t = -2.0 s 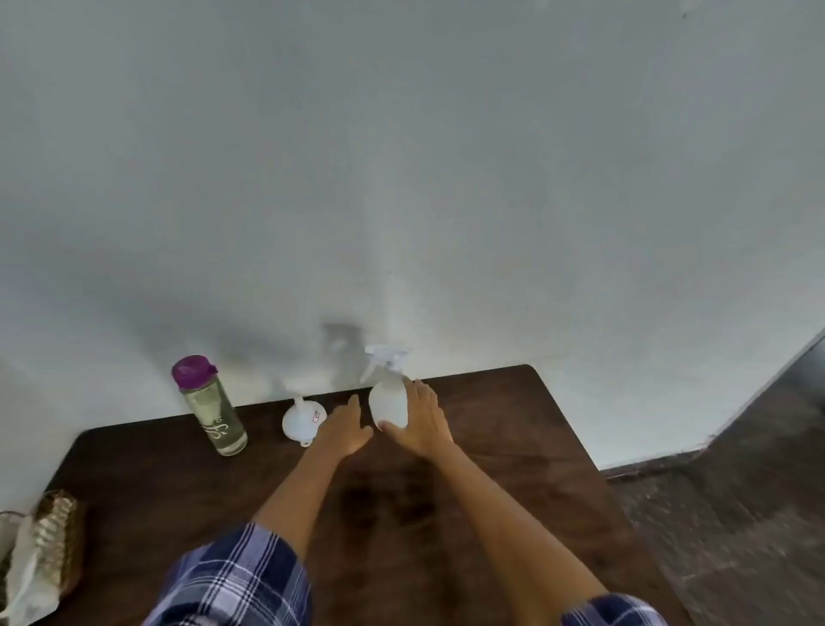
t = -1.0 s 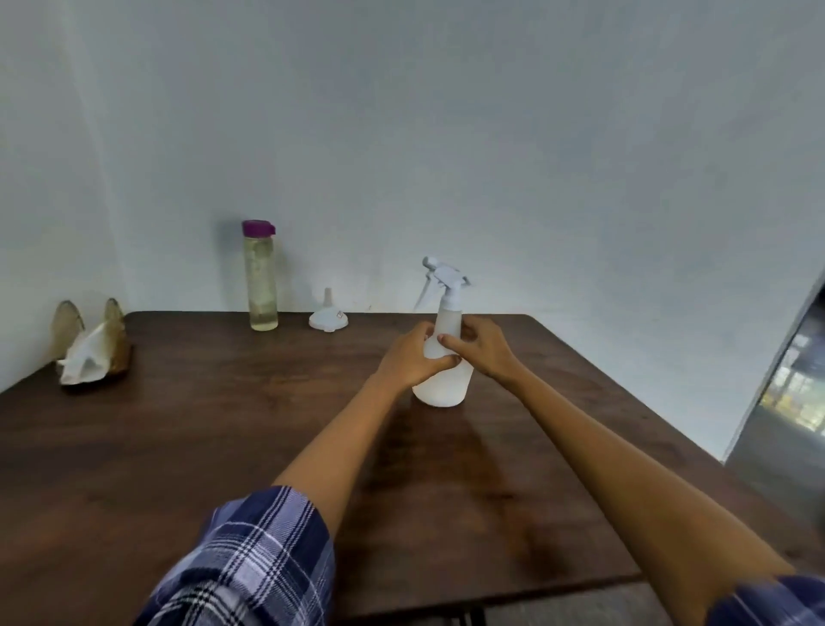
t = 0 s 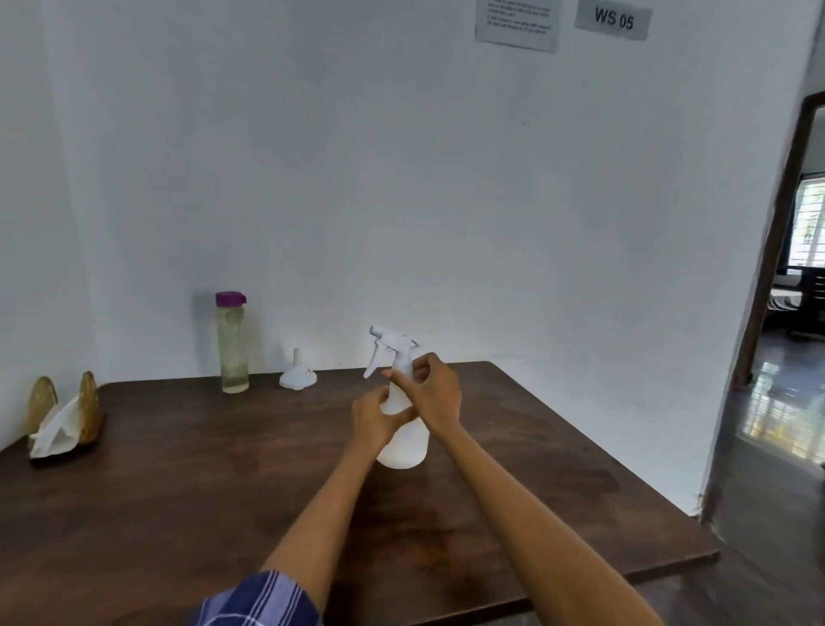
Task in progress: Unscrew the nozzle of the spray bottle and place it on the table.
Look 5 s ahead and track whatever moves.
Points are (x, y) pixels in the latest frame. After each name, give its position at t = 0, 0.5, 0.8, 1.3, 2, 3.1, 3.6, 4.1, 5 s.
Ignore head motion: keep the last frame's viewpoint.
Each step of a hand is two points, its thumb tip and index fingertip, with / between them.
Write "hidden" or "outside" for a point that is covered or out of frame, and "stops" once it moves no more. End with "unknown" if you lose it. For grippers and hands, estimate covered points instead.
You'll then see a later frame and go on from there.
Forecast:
white spray nozzle with tube: (396, 345) (398, 344) (398, 342) (396, 342) (403, 345) (391, 345) (391, 332) (363, 265) (400, 219)
right hand: (385, 369)/(409, 369) (394, 364)/(404, 381) (434, 344)/(430, 358) (378, 330)/(410, 341) (394, 315)/(425, 306) (404, 372)/(400, 367) (401, 367)/(401, 352) (397, 292)/(394, 272) (425, 250)/(423, 231)

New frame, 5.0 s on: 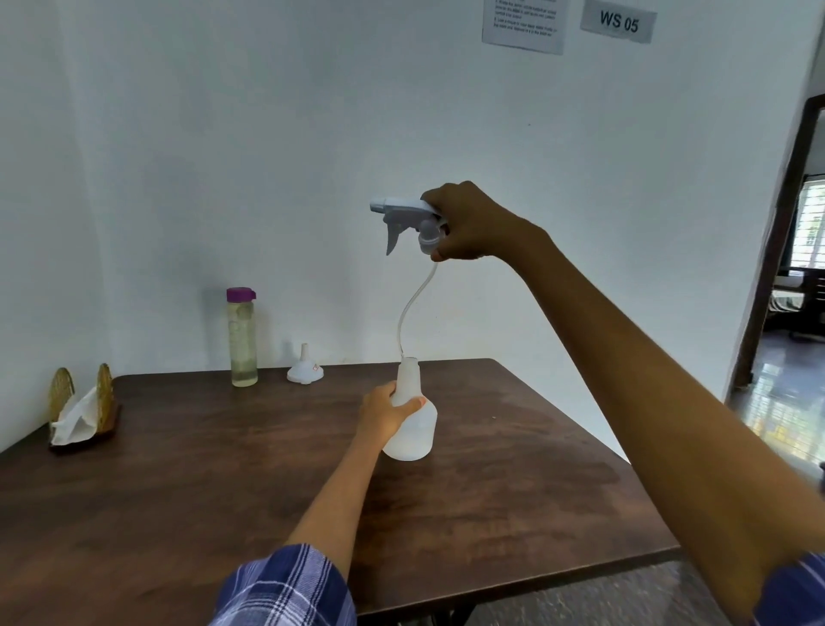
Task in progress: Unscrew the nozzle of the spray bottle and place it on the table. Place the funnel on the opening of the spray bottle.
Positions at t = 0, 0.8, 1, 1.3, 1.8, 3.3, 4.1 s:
white spray nozzle with tube: (411, 218) (494, 235) (501, 239) (506, 238) (510, 242) (472, 275) (477, 419)
right hand: (435, 249)/(432, 230) (494, 279)/(502, 250) (499, 279)/(509, 257) (497, 279)/(513, 258) (498, 280)/(514, 257) (498, 284)/(492, 270) (487, 427)/(485, 412)

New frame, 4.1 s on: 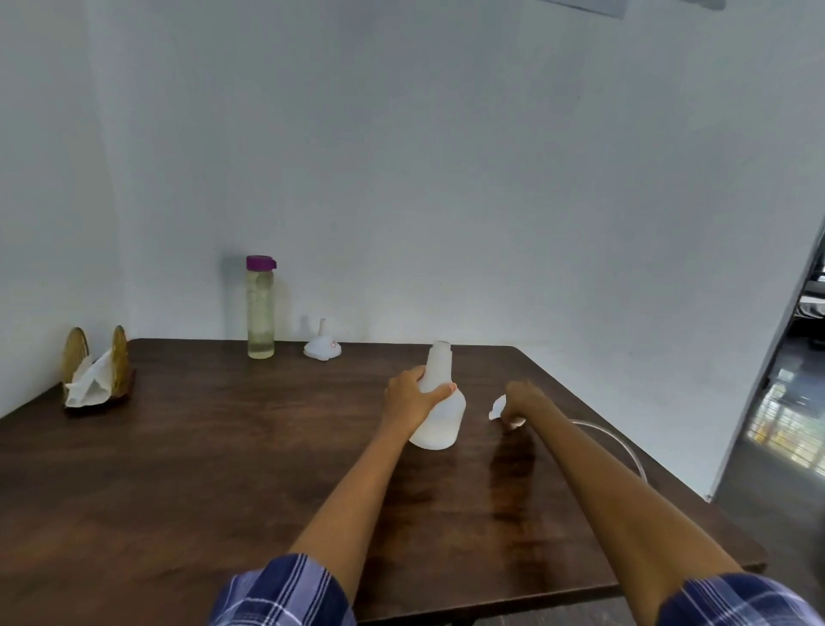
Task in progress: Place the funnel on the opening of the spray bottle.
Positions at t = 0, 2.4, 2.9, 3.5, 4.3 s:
white plastic funnel: (322, 346) (315, 352) (306, 331) (404, 282) (442, 324)
left hand: (451, 381)/(430, 374) (226, 385)/(210, 363) (310, 344)/(314, 351) (379, 264)/(363, 262) (416, 300)/(401, 304)
right hand: (516, 420)/(513, 404) (296, 356)/(335, 333) (287, 297)/(315, 325) (434, 262)/(433, 300) (474, 294)/(479, 321)

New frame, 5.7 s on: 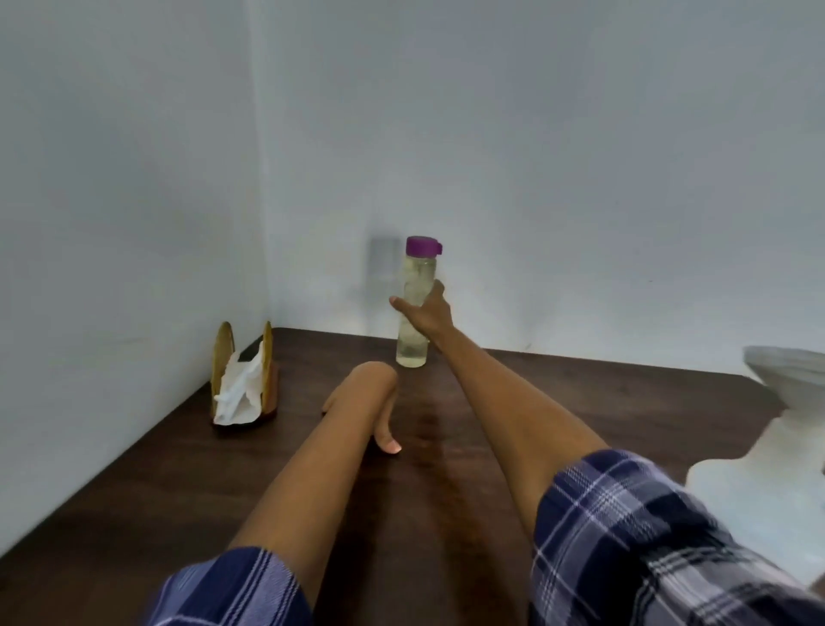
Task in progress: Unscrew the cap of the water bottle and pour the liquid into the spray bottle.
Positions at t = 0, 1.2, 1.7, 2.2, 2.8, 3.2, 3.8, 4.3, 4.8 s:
clear water bottle: (416, 310) (583, 500) (573, 484) (569, 476) (604, 516) (652, 544) (618, 517) (607, 510) (599, 502)
purple bottle cap: (423, 247) (537, 322) (530, 317) (537, 313) (560, 324) (570, 327) (595, 348) (614, 351) (610, 324)
left hand: (391, 442)/(348, 417) (608, 530)/(549, 475) (599, 524)/(545, 483) (599, 522)/(534, 478) (627, 414)/(592, 404) (686, 430)/(628, 420) (657, 426)/(597, 391) (643, 417)/(591, 377) (633, 407)/(585, 384)
right hand: (392, 299)/(431, 286) (557, 449)/(622, 348) (568, 325)/(636, 369) (553, 311)/(616, 356) (572, 315)/(646, 358) (566, 341)/(653, 356) (607, 338)/(594, 312) (619, 361)/(579, 349) (666, 342)/(568, 320)

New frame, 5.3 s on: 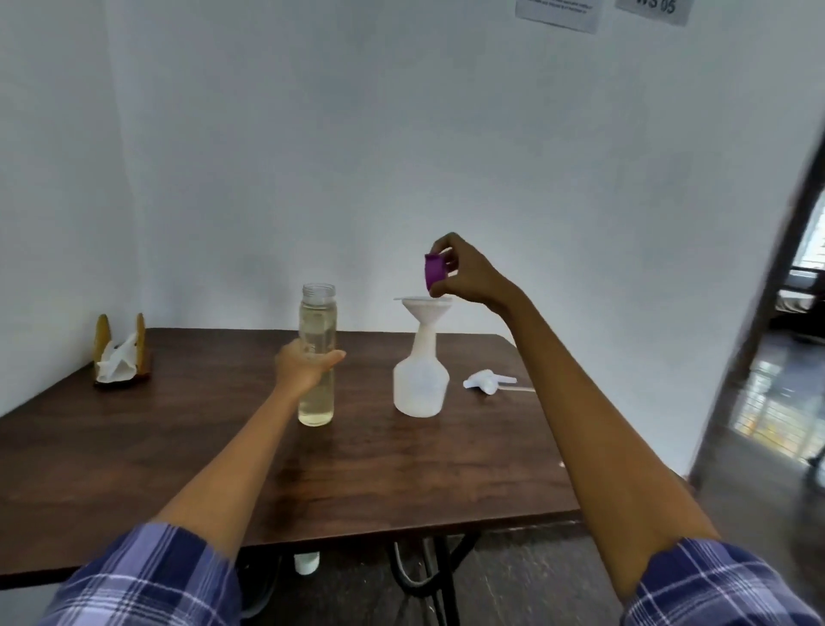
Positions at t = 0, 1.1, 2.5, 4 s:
translucent white spray bottle: (420, 381) (420, 381) (372, 389) (362, 386)
white plastic funnel: (427, 310) (427, 310) (372, 309) (366, 303)
clear water bottle: (317, 356) (333, 367) (455, 357) (445, 312)
purple bottle cap: (434, 271) (532, 420) stops
left hand: (343, 352)/(325, 352) (361, 378)/(334, 375) (396, 356)/(369, 347) (344, 307)/(351, 311)
right hand: (432, 293)/(431, 257) (380, 359)/(394, 359) (435, 344)/(443, 337) (419, 323)/(429, 306)

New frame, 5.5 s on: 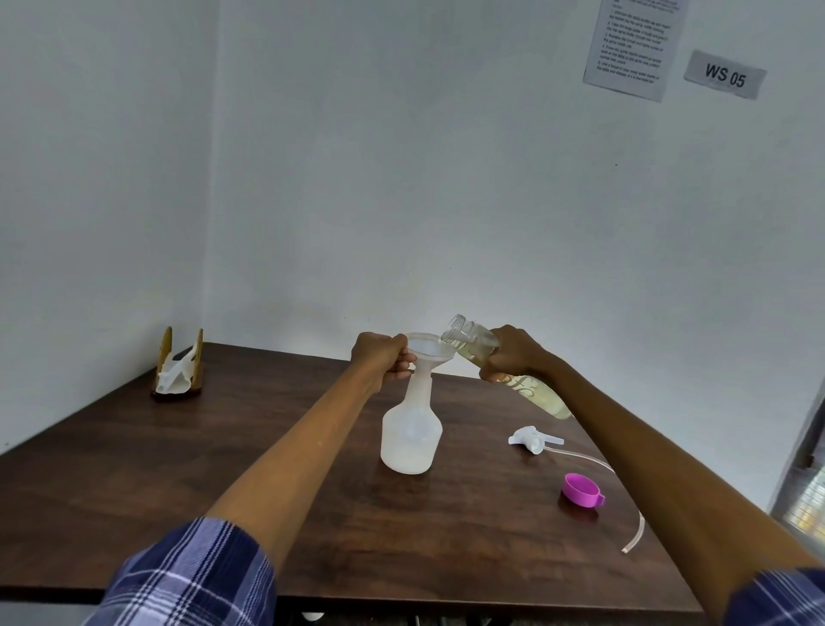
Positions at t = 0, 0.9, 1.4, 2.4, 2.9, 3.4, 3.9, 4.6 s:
right hand: (483, 381)/(491, 366) (486, 382)/(493, 366) (488, 382)/(496, 365) (486, 357)/(488, 346) (481, 372)/(487, 349) (488, 371)/(490, 349) stops

